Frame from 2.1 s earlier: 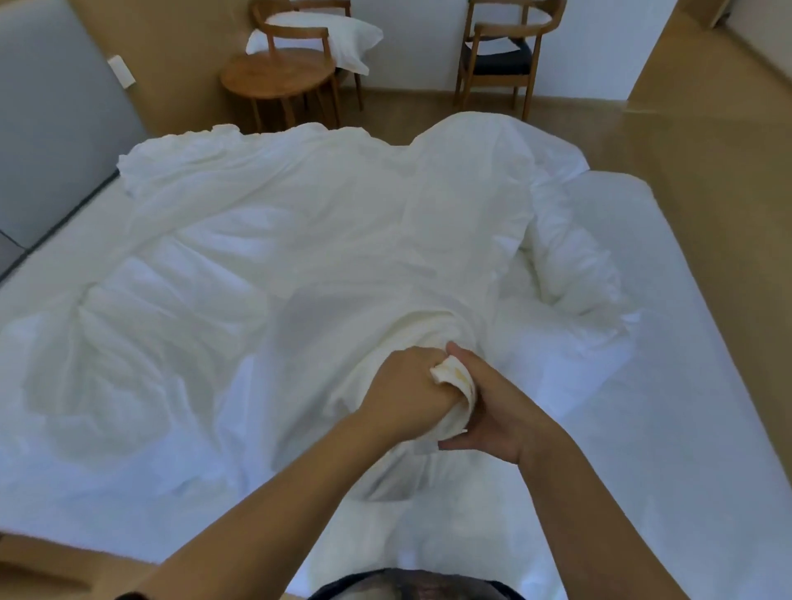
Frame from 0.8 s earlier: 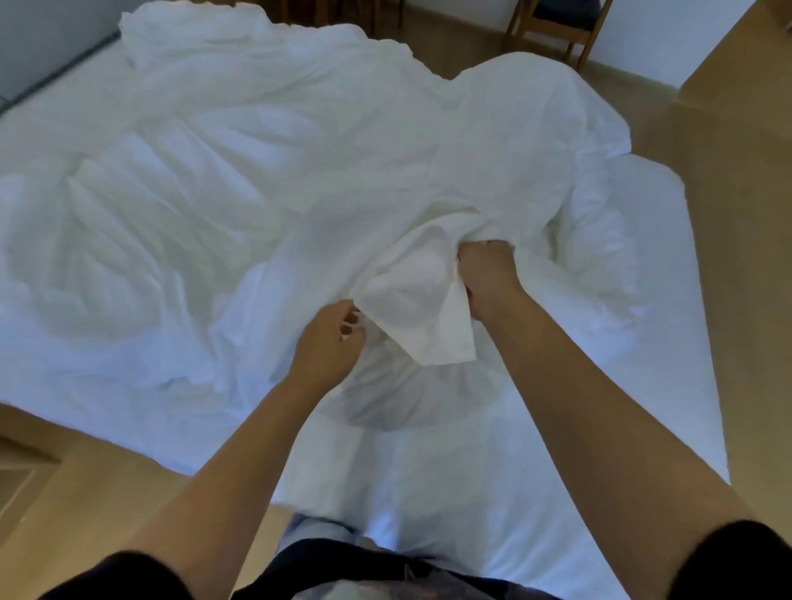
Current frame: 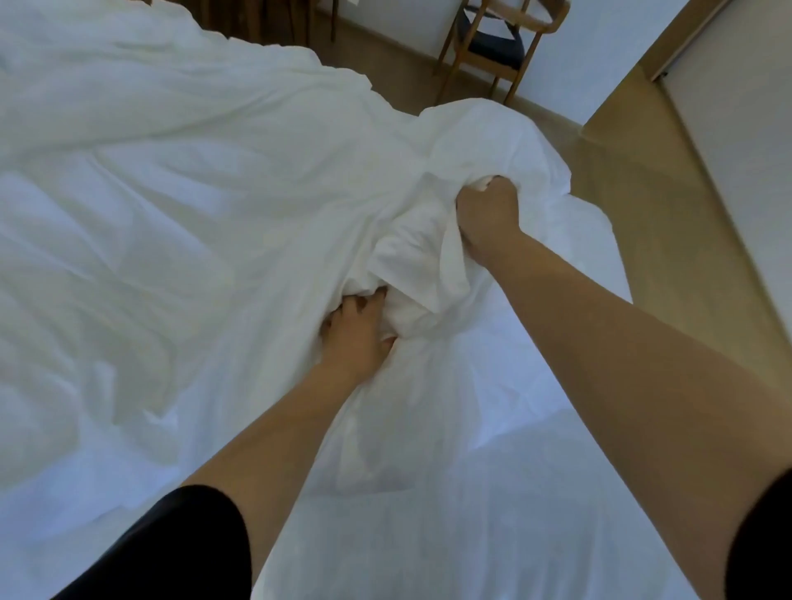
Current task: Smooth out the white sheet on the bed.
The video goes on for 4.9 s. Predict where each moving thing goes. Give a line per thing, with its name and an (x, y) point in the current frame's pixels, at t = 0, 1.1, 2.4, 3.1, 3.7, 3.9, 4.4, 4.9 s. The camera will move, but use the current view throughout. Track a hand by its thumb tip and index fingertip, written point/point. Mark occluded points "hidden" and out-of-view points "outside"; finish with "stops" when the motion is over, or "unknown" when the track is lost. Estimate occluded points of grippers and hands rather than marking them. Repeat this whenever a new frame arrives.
white duvet with sheet cover: (285, 247) (280, 267) (460, 407) (471, 339) (545, 313) (565, 322) (518, 310) (482, 316)
left hand: (397, 333)/(379, 281) (389, 395)/(376, 382) outside/(490, 575) (536, 370)/(518, 350) (601, 416)/(598, 402) (600, 418)/(608, 411) (579, 403)/(567, 354) (548, 425)/(530, 350)
right hand: (467, 196)/(469, 198) (423, 277)/(420, 271) outside/(513, 588) (529, 401)/(526, 394) (606, 374)/(580, 378) (598, 363)/(601, 366) (588, 392)/(587, 403) (542, 371)/(544, 360)

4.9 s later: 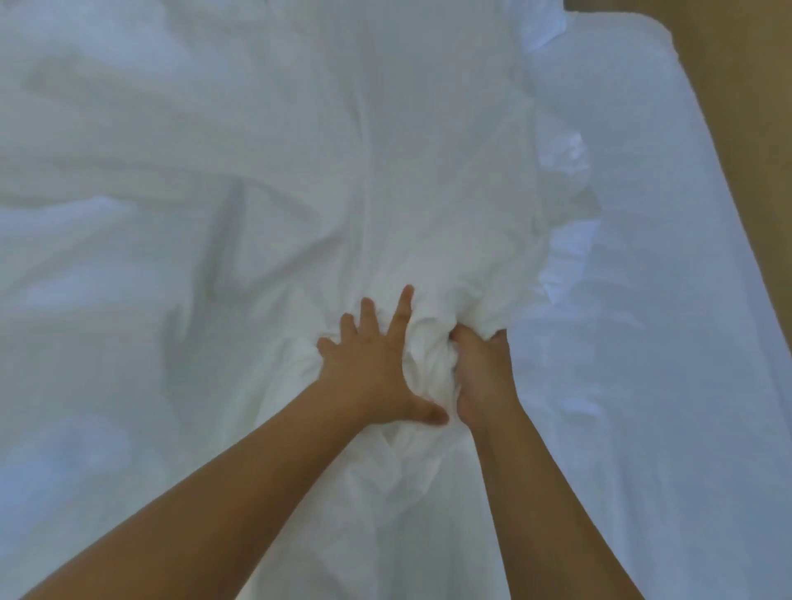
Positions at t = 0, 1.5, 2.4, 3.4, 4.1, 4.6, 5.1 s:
white duvet with sheet cover: (285, 247) outside outside outside outside outside outside
left hand: (449, 413)/(406, 284) (35, 194)/outside outside outside outside (28, 238)/(28, 250) (8, 268)/(19, 270)
right hand: (444, 317)/(463, 295) (131, 208)/(130, 196) (109, 61)/(178, 36) outside (131, 224)/(154, 220) (119, 262)/(117, 267) (124, 249)/(104, 246)

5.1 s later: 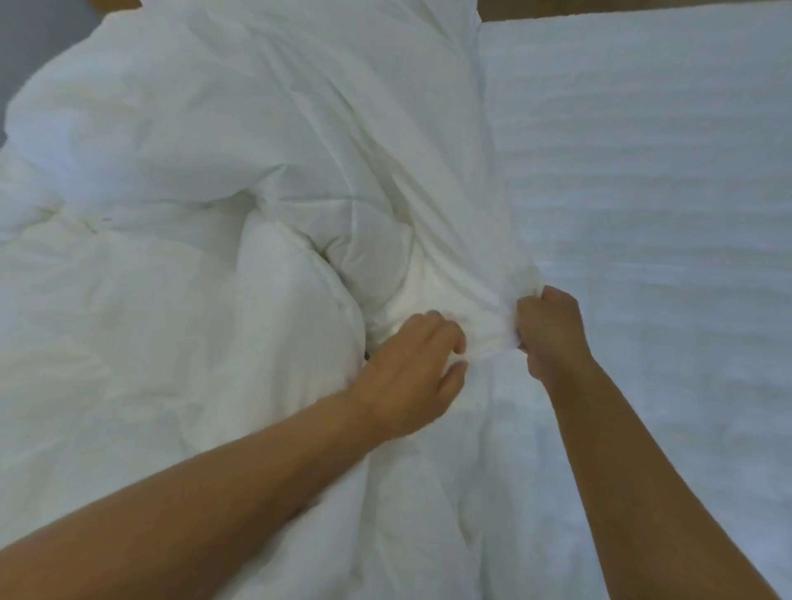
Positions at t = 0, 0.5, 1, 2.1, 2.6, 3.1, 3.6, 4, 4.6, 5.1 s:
white duvet with sheet cover: (272, 272) (272, 296) (258, 365) outside outside outside outside outside outside (20, 232)
left hand: (459, 350)/(452, 348) (471, 444)/(458, 401) (371, 561)/(363, 510) outside unknown
right hand: (523, 315)/(510, 312) (417, 356)/(397, 367) (493, 426)/(509, 402) outside outside unknown

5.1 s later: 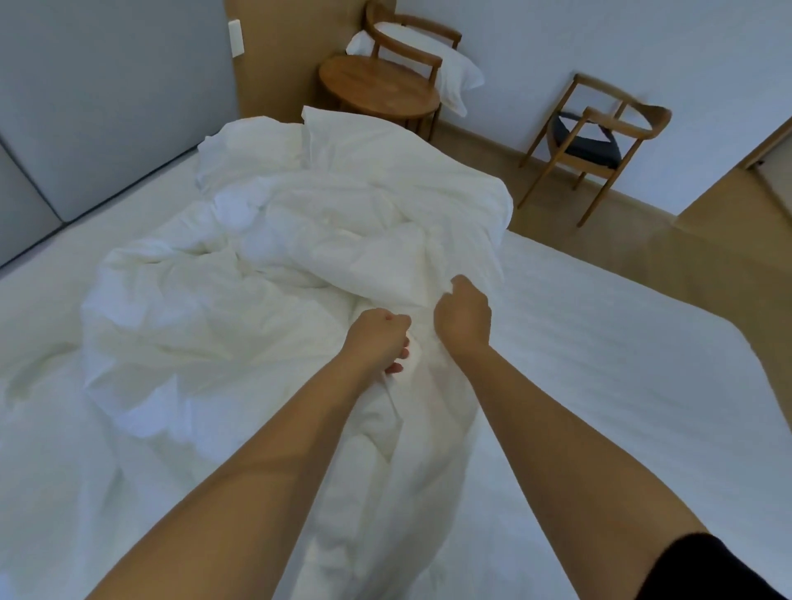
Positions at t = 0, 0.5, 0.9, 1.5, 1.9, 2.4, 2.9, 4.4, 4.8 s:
white duvet with sheet cover: (316, 297) (348, 279) (304, 293) (264, 358) (263, 383) (267, 408) (275, 400) (651, 569) (550, 458)
left hand: (405, 316)/(408, 327) (390, 180)/(385, 179) (360, 255)/(359, 278) (286, 409)/(287, 394) (224, 464)/(161, 496) (251, 421)/(261, 436) (282, 482)/(274, 469) outside/(573, 587) (582, 457)/(576, 451)
right hand: (456, 291)/(453, 287) (447, 272)/(448, 283) (365, 288)/(360, 296) (306, 407)/(313, 415) (295, 451)/(307, 455) (356, 370)/(356, 393) (298, 459)/(297, 489) outside/(728, 580) (628, 531)/(635, 470)

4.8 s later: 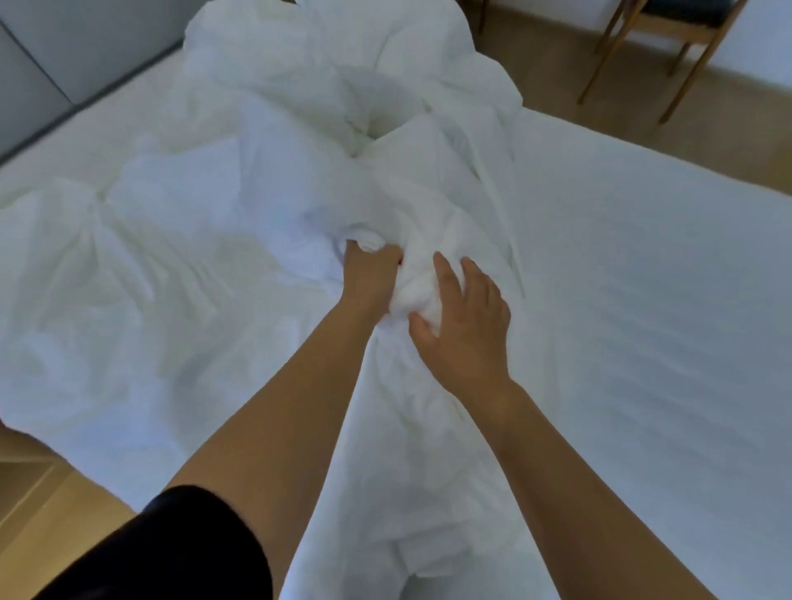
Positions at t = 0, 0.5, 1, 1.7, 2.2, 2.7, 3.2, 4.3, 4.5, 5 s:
white duvet with sheet cover: (334, 235) (481, 261) (499, 384) (369, 406) (352, 433) (348, 444) (353, 482) (349, 509) (337, 516) (320, 489)
right hand: (411, 314)/(439, 260) (605, 368)/(629, 360) (618, 452)/(626, 436) (442, 539)/(457, 520) (391, 558)/(409, 546) (386, 572)/(383, 581) (375, 569)/(370, 587) (323, 586)/(334, 592) (319, 560)/(326, 571) (315, 549)/(312, 542)

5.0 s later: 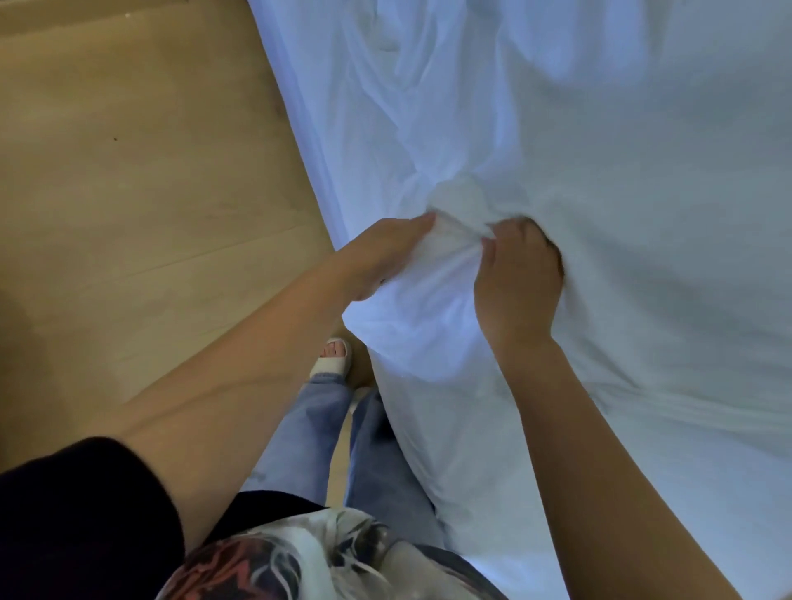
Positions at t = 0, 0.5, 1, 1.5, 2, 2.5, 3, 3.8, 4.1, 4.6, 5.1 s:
white duvet with sheet cover: (569, 198) (570, 190) (568, 196) (575, 208) (580, 220) (576, 223) (582, 209) (563, 207) (556, 213) (564, 224) (570, 230)
left hand: (431, 208)/(439, 240) (426, 240)/(410, 256) (429, 228)/(427, 247) (428, 222)/(431, 241) (433, 216)/(424, 239) (438, 255)/(442, 286) (378, 197)/(405, 225) (408, 256)/(418, 266) (422, 274)/(425, 277) (432, 280)/(448, 279) (429, 250)/(416, 259)
right hand: (493, 249)/(496, 241) (483, 219)/(528, 196) (437, 297)/(453, 274) (451, 278)/(447, 278) (460, 311)/(484, 336) (481, 283)/(474, 303) (501, 256)/(495, 268) (420, 267)/(450, 246) (448, 261)/(446, 270) (434, 286)/(450, 288) (454, 293)/(461, 304)

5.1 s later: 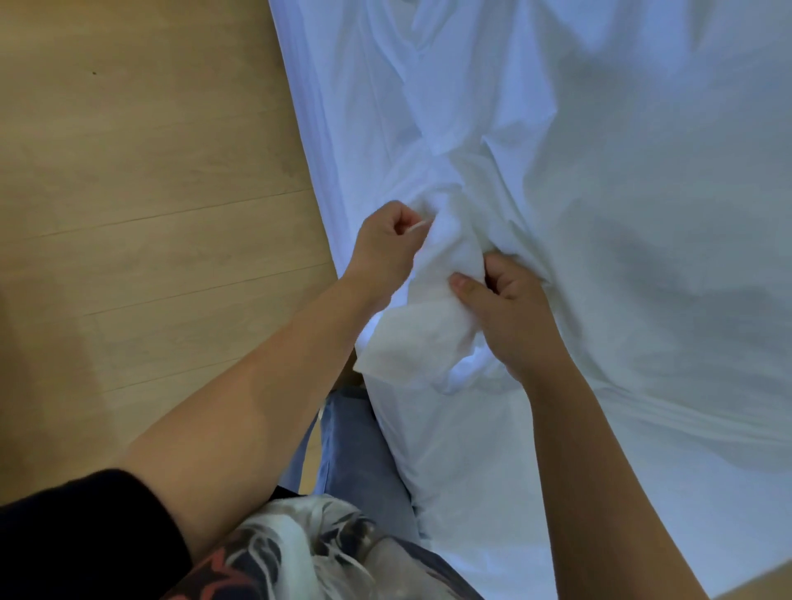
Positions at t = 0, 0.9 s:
left hand: (429, 225)/(414, 232) (441, 264)/(450, 275)
right hand: (452, 272)/(457, 286) (474, 250)/(473, 262)

